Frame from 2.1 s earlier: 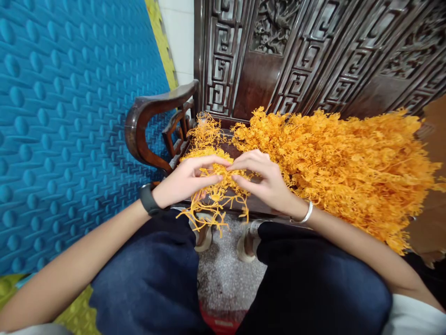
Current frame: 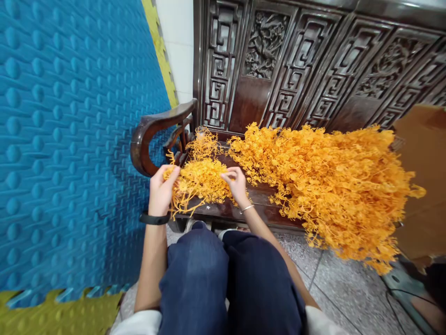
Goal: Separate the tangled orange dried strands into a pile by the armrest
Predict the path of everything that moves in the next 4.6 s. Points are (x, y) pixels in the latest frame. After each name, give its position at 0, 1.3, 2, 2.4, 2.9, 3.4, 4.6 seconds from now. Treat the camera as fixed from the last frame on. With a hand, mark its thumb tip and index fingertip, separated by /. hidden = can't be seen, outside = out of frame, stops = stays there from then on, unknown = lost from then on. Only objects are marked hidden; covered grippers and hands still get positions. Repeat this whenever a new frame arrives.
orange branching stem: (181, 189) (205, 182) (203, 200) (201, 197) (205, 201) (205, 200) (205, 181)
left hand: (180, 170)/(178, 172) (227, 167)/(216, 162) (224, 184)/(224, 175) (225, 174)/(226, 170) (227, 171)/(218, 182) (219, 169)/(213, 179) (213, 167)/(211, 171)
right hand: (226, 170)/(228, 171) (221, 138)/(217, 138) (220, 177)/(222, 174) (226, 168)/(229, 167) (224, 170)/(223, 170) (220, 177)/(224, 175) (221, 177)/(227, 182)

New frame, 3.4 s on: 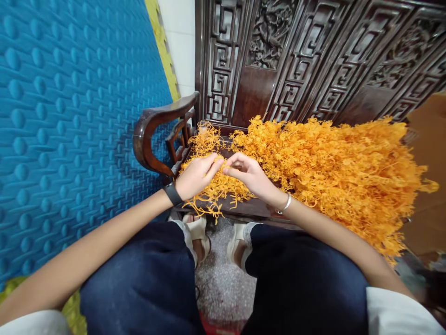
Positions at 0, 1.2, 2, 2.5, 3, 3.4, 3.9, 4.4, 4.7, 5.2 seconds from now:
orange branching stem: (208, 194) (207, 175) (208, 174) (196, 170) (197, 192) (204, 200) (202, 202) (206, 214) (210, 207) (212, 212)
left hand: (222, 162)/(216, 173) (216, 161)/(214, 164) (218, 155)/(216, 159) (206, 144)/(202, 149) (209, 152)/(202, 162) (218, 163)/(207, 175) (216, 153)/(215, 175) (233, 173)/(225, 191) (231, 175)/(221, 187) (230, 179)/(218, 189)
right hand: (223, 170)/(226, 168) (223, 170)/(230, 175) (227, 167)/(235, 174) (235, 164)/(237, 168) (241, 179)/(238, 180) (241, 177)/(239, 179) (236, 160)/(232, 160) (225, 173)/(227, 174) (232, 165)/(234, 167) (258, 142)/(261, 142)

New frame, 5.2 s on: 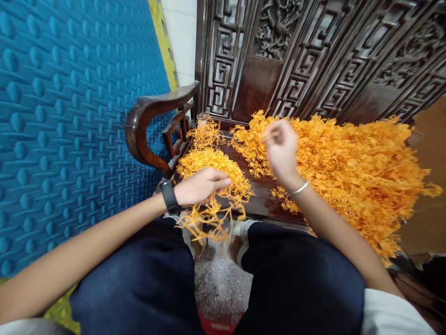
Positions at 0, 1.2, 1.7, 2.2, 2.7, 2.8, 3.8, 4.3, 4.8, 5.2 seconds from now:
orange branching stem: (211, 212) (196, 199) (192, 197) (211, 184) (209, 181) (209, 181) (207, 193) (207, 196) (210, 196) (216, 195)
left hand: (232, 177)/(218, 188) (217, 167)/(208, 173) (215, 179)/(213, 170) (219, 176)/(220, 156) (216, 171)/(219, 151) (217, 171)/(219, 150) (225, 179)/(221, 177) (220, 177)/(211, 184) (227, 182)/(216, 189) (231, 176)/(218, 184)
right hand: (263, 139)/(266, 139) (237, 173)/(239, 174) (242, 156)/(241, 155) (226, 176)/(223, 173) (216, 181)/(217, 169) (216, 180)/(219, 173) (224, 171)/(225, 166) (227, 175)/(224, 170) (237, 179)/(230, 173) (241, 174)/(236, 166)

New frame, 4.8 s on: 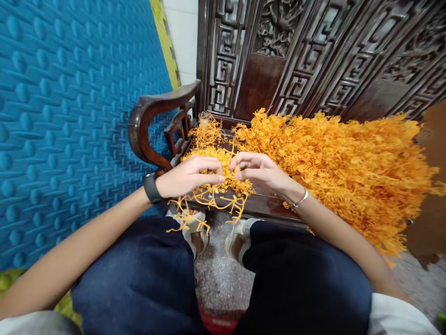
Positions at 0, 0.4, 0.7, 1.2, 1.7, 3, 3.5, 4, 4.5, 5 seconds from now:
orange branching stem: (211, 194) (216, 192) (218, 191) (216, 191) (197, 180) (220, 167) (226, 167) (224, 166) (223, 152) (228, 150)
left hand: (227, 179)/(217, 186) (231, 174)/(219, 181) (234, 175)/(222, 184) (233, 177)/(223, 185) (217, 159)/(206, 164) (218, 163)/(227, 152) (236, 160)/(239, 142) (230, 163)/(243, 135) (222, 156)/(226, 117) (236, 161)/(231, 153)
right hand: (238, 177)/(231, 170) (242, 171)/(236, 164) (245, 174)/(239, 167) (242, 175)/(235, 169) (252, 164)/(253, 156) (245, 164)/(242, 158) (261, 143)/(253, 145) (224, 162)/(231, 151) (250, 141)/(247, 133) (249, 145)/(253, 143)

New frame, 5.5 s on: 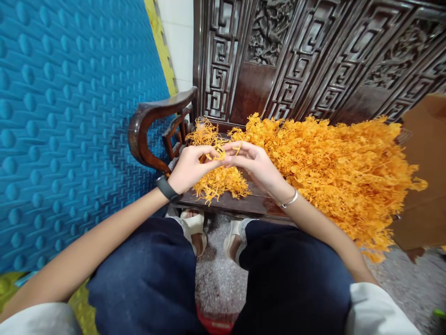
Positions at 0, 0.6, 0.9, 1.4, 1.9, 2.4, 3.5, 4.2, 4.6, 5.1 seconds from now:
orange branching stem: (216, 163) (214, 163) (210, 165) (211, 164) (210, 165) (209, 189) (204, 167) (215, 152) (217, 153) (223, 163)
left hand: (227, 161)/(220, 165) (231, 169)/(219, 159) (229, 160)/(220, 159) (233, 160)/(221, 154) (228, 156)/(221, 160) (228, 167)/(221, 177) (214, 152)/(210, 157) (218, 161)/(218, 149) (225, 165)/(229, 141) (227, 162)/(224, 131)
right hand: (225, 160)/(224, 152) (226, 158)/(232, 156) (220, 160)/(224, 158) (227, 149)/(234, 151) (224, 155)/(229, 144) (254, 132)/(255, 134) (246, 181)/(245, 180) (231, 159)/(232, 161) (222, 164)/(228, 155) (237, 151)/(239, 148)

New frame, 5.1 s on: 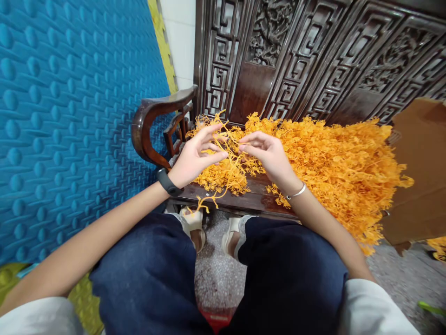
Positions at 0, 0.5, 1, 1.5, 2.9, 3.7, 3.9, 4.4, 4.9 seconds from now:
orange branching stem: (224, 158) (225, 146) (229, 144) (228, 145) (222, 130) (224, 125) (218, 125) (213, 131) (214, 132)
left hand: (229, 157)/(226, 128) (226, 154)/(220, 126) (229, 164)/(228, 148) (223, 146)/(221, 157) (196, 126)/(202, 145) (186, 127)/(186, 143) (180, 126)/(179, 142) (174, 127)/(173, 142) (172, 127)/(172, 141)
right hand: (239, 147)/(240, 145) (247, 138)/(246, 132) (253, 134)/(251, 126) (253, 135)/(253, 127) (280, 129)/(283, 126) (295, 128)/(304, 128) (297, 128)/(306, 130) (303, 132)/(316, 131) (307, 130)/(319, 130)

